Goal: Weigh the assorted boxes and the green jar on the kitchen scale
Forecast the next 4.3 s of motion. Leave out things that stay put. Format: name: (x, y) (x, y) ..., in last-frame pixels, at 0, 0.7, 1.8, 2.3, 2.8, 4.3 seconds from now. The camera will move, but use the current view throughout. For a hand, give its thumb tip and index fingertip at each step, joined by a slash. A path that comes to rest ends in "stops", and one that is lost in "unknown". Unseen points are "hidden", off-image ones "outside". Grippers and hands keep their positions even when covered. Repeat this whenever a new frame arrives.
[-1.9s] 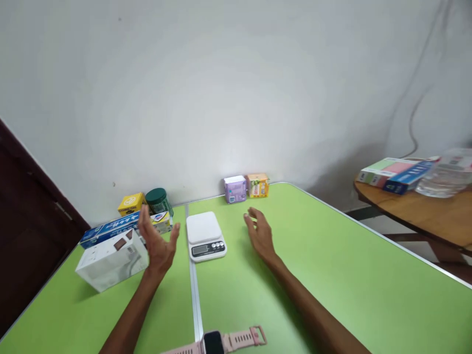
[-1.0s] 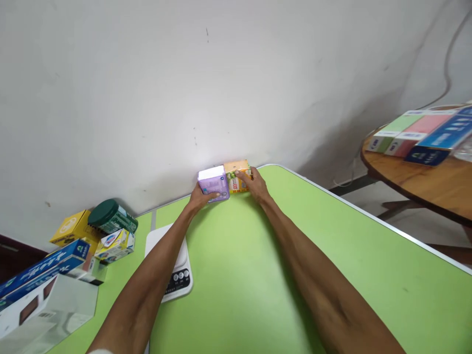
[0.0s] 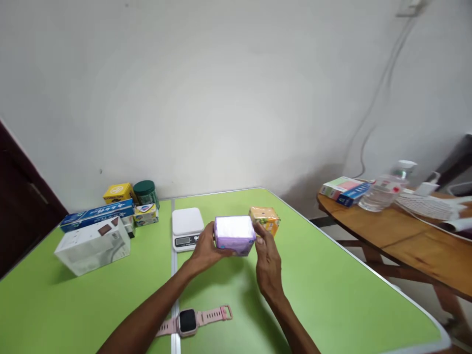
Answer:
purple and white pack: (235, 235) (186, 214) (186, 214) (171, 215) (141, 233) (62, 279)
left hand: (234, 253)/(224, 226) (183, 231)/(168, 214) (172, 238)/(159, 222) (176, 234)/(157, 216) (149, 259)/(130, 242) (76, 301)/(45, 294)
right hand: (259, 238)/(254, 224) (205, 222)/(207, 216) (209, 223)/(214, 215) (169, 219)/(177, 202) (146, 240)/(149, 228) (61, 302)/(75, 261)

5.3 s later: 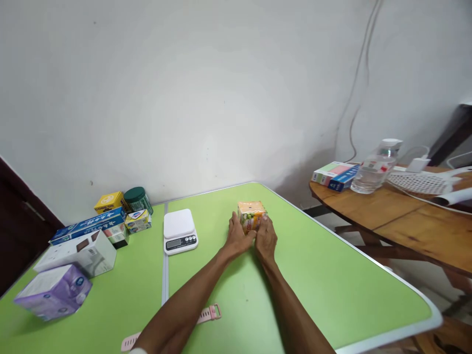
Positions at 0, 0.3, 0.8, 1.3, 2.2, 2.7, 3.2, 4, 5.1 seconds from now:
purple and white pack: (55, 292) (55, 292) (55, 292) (55, 292) (55, 292) (55, 292) (55, 292) (55, 292) (136, 232)
orange pack: (251, 214) (229, 212) (172, 215) (174, 218) (173, 215) (116, 258) (95, 278) stops
left hand: (252, 235)/(234, 213) (233, 230)/(215, 206) (175, 230)/(165, 213) (157, 247)/(146, 232) (180, 228)/(162, 211) (125, 267)/(102, 254) (102, 292)/(78, 282) (49, 312)/(12, 319) (130, 260)/(129, 241)
right hand: (266, 218)/(260, 213) (241, 218)/(232, 218) (177, 218)/(175, 214) (207, 219)/(205, 219) (175, 215)/(176, 213) (114, 260)/(120, 245) (101, 281)/(114, 261) outside/(68, 311) (137, 255)/(153, 226)

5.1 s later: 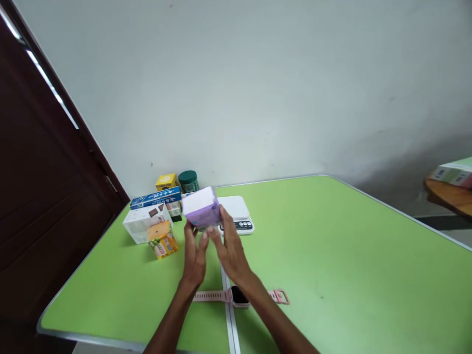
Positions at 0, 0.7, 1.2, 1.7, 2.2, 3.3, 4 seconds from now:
purple and white pack: (201, 208) (231, 199) (232, 199) (233, 195) (293, 193) (283, 176) (283, 176)
left hand: (204, 231)/(196, 215) (233, 211)/(221, 201) (214, 231)/(206, 223) (241, 203)/(226, 190) (294, 211)/(281, 191) (242, 229)/(234, 209) (158, 247)/(154, 241)
right hand: (210, 227)/(220, 204) (242, 203)/(244, 197) (258, 230)/(256, 223) (244, 195)/(243, 189) unknown

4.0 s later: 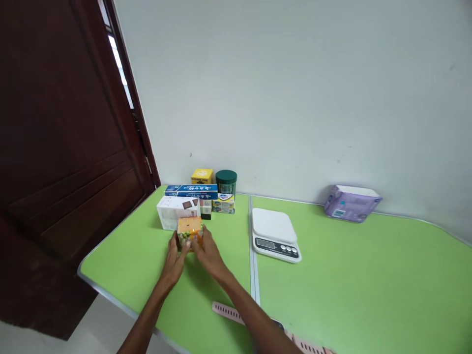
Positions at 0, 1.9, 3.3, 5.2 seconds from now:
orange pack: (190, 232) (277, 215) (320, 199) (328, 205)
left hand: (187, 239)/(181, 230) (248, 230)/(236, 217) (326, 210)/(314, 200) (351, 230)/(321, 201)
right hand: (192, 237)/(196, 221) (316, 239)/(311, 231) (329, 212)/(328, 206) (376, 229)/(384, 228)

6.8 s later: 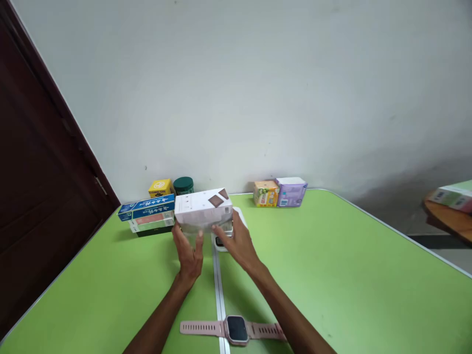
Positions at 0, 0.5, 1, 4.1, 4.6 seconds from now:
white box with brown squares: (204, 210) (237, 211) stops
long blue toothpaste box: (147, 207) (147, 207) (147, 207) (155, 210) (220, 215)
left hand: (198, 232)/(180, 219) (209, 224)/(199, 214) (195, 230)/(192, 226) (132, 221)/(125, 216) (199, 244)/(184, 223)
right hand: (215, 225)/(221, 207) (254, 217)/(254, 210) (265, 224)/(258, 224) (165, 203)/(174, 198) (235, 213)/(245, 204)

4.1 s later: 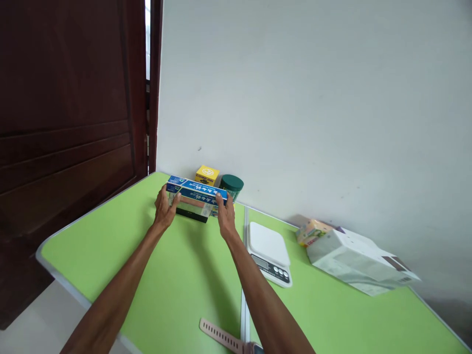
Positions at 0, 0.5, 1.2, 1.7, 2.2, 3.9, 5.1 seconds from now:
long blue toothpaste box: (197, 191) (269, 232) (270, 247) (275, 247) (369, 310) (355, 294) (355, 294)
slim pink box: (193, 203) (193, 203) (193, 203) (193, 203) (193, 203) (193, 197) (274, 246)
left hand: (179, 193)/(169, 183) (242, 252)/(227, 220) (235, 244)/(217, 223) (256, 257)/(242, 229) (367, 352)/(318, 277) (182, 199)/(170, 191) (251, 255)/(233, 227)
right hand: (220, 193)/(223, 189) (307, 245)/(309, 237) (334, 280)/(318, 271) (328, 281)/(316, 267) outside/(442, 344) unknown

